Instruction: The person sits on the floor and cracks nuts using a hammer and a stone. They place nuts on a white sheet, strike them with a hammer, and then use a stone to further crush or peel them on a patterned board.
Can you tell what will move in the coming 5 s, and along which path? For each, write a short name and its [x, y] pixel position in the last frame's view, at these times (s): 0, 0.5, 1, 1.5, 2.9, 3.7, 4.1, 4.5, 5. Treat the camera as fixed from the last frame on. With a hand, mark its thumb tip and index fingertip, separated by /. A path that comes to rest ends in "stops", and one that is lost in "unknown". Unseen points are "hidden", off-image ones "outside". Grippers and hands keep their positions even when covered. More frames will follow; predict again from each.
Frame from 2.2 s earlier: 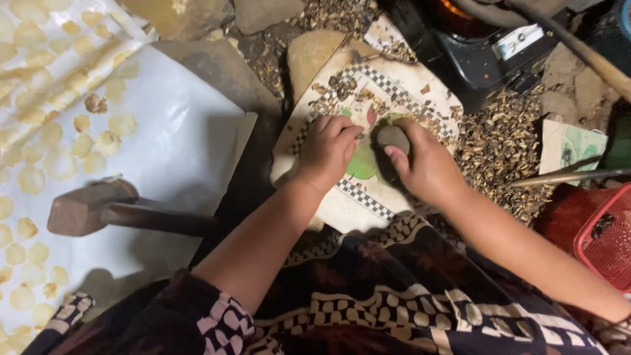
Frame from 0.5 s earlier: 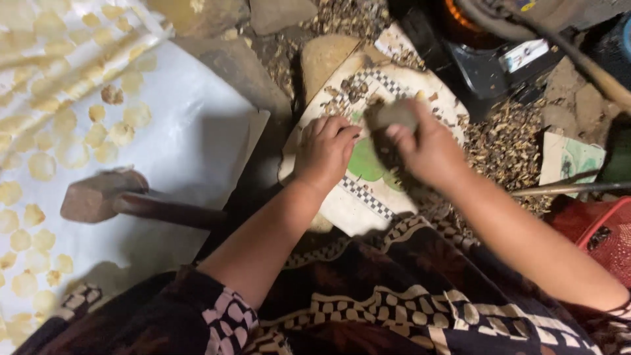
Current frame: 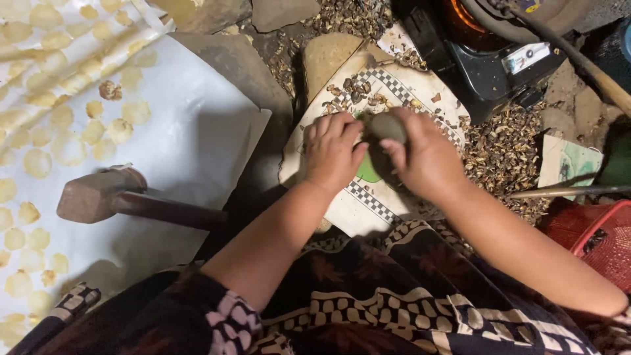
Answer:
round grey stone: [386, 129] [387, 128] [366, 132] [376, 157] [321, 118] [356, 124] [474, 161] [508, 178] [508, 178]
left hand: [363, 145]/[362, 130] [354, 140]/[355, 126] [345, 144]/[345, 126] [357, 142]/[353, 131] [339, 146]/[326, 113] [351, 151]/[328, 116] [352, 149]/[332, 114] [354, 148]/[357, 136] [354, 142]/[366, 124]
right hand: [384, 147]/[388, 117] [379, 146]/[387, 122] [372, 152]/[373, 120] [380, 157]/[381, 129] [359, 129]/[366, 97] [358, 135]/[340, 113] [422, 170]/[425, 128] [412, 106]/[417, 98] [395, 127]/[400, 121]

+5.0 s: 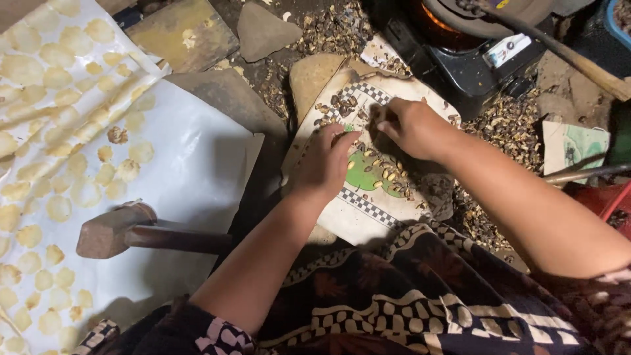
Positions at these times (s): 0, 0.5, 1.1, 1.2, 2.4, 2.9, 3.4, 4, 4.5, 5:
short-handled metal hammer: [134, 233] [134, 233] [134, 233] [134, 233] [134, 233] [127, 239] [185, 193] [145, 159] [135, 151] [41, 157]
handful of pale shelled nuts: [377, 172] [377, 172] [377, 172] [358, 153] [321, 142] hidden hidden hidden hidden [73, 241]
left hand: [347, 153]/[356, 135] [375, 151]/[375, 147] [354, 143]/[356, 139] [353, 146]/[355, 142] [349, 96]/[355, 114] [61, 222]/[67, 224] [94, 211]/[93, 204] [86, 222]/[47, 215] [88, 222]/[73, 213] [120, 205]/[113, 205]
right hand: [384, 134]/[390, 127] [407, 169]/[411, 169] [390, 186]/[389, 177] [392, 182]/[390, 174] [428, 143]/[413, 113] [139, 258]/[150, 225] [183, 211]/[205, 193] [157, 183]/[175, 161] [148, 179]/[168, 154] [73, 201]/[90, 208]

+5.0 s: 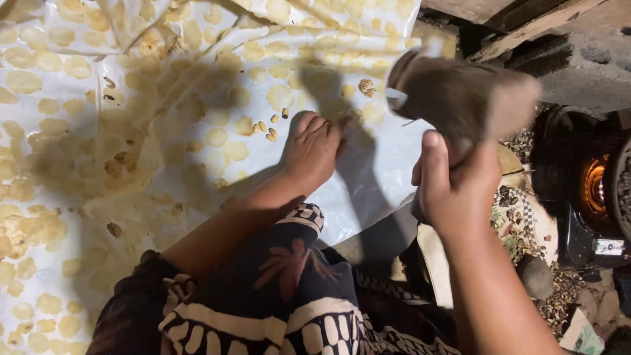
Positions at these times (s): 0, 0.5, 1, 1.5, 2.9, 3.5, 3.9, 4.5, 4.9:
short-handled metal hammer: [463, 106] [389, 112] [374, 142] [373, 146] [399, 131] [342, 136] [363, 104] [323, 117] [376, 71]
left hand: [342, 138]/[339, 134] [296, 124]/[293, 107] [292, 122]/[281, 105] [204, 84]/[208, 95] [313, 138]/[311, 130] [278, 129]/[281, 126] [295, 131]/[289, 107] [260, 128]/[263, 114] [271, 121]/[268, 103]
right hand: [423, 139]/[423, 152] [372, 146]/[394, 145] [365, 159]/[388, 158] [366, 164]/[387, 156] [355, 159]/[367, 163] [335, 159]/[357, 157] [347, 137]/[353, 151] [313, 141]/[334, 139] [326, 109]/[327, 133]

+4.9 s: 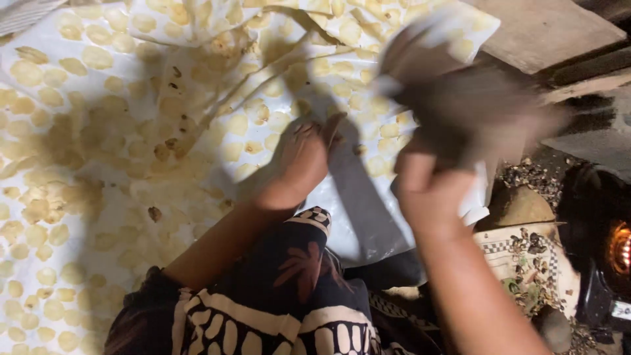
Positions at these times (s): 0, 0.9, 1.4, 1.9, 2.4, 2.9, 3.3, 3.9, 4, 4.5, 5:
short-handled metal hammer: [463, 108] [455, 121] [378, 133] [363, 147] [363, 147] [387, 106] [423, 83] [352, 102] [339, 127] [389, 132] [346, 145]
left hand: [333, 134]/[335, 117] [338, 162]/[338, 154] [325, 169]/[333, 154] [314, 156]/[312, 138] [307, 159]/[316, 165] [297, 149]/[301, 141] [316, 135]/[321, 118] [288, 147]/[287, 138] [287, 145]/[285, 138] [309, 151]/[306, 143] [278, 149]/[276, 137]
right hand: [410, 136]/[399, 158] [419, 157]/[434, 171] [371, 159]/[389, 153] [407, 240]/[420, 224] [363, 184]/[392, 163] [373, 138]/[394, 137] [398, 119]/[410, 126] [344, 139]/[367, 132] [340, 151]/[361, 141] [349, 167]/[367, 158] [336, 177]/[362, 169]

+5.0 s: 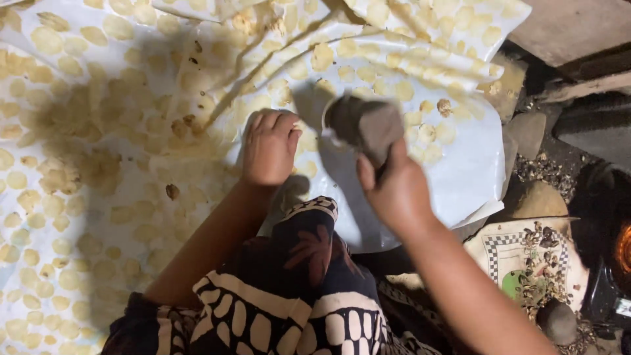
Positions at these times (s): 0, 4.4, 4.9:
short-handled metal hammer: [369, 128] [542, 232] [542, 232]
right hand: [358, 160]/[385, 153] [610, 350]/[625, 348] outside

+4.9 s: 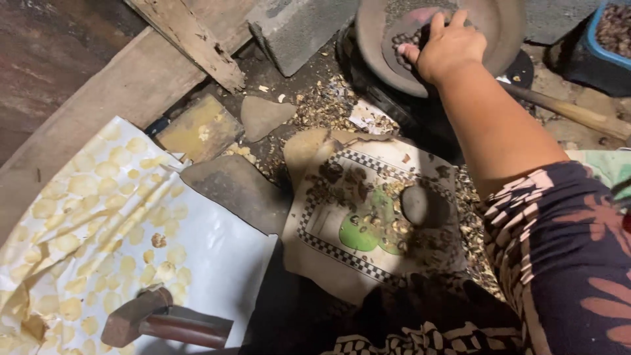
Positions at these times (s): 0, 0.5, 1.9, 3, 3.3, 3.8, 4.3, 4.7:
round grey stone: [424, 205] [424, 205] [393, 197] [380, 203] [383, 195] [365, 203] [372, 191] [358, 199]
handful of dark roasted nuts: [419, 44] [431, 43] [362, 200] hidden hidden hidden hidden hidden
right hand: [403, 44]/[442, 26] [421, 33]/[430, 36] [385, 219]/[389, 190] [373, 223]/[374, 192] [381, 219]/[384, 192] [363, 223]/[362, 195] [378, 216]/[378, 192] [357, 216]/[356, 190]

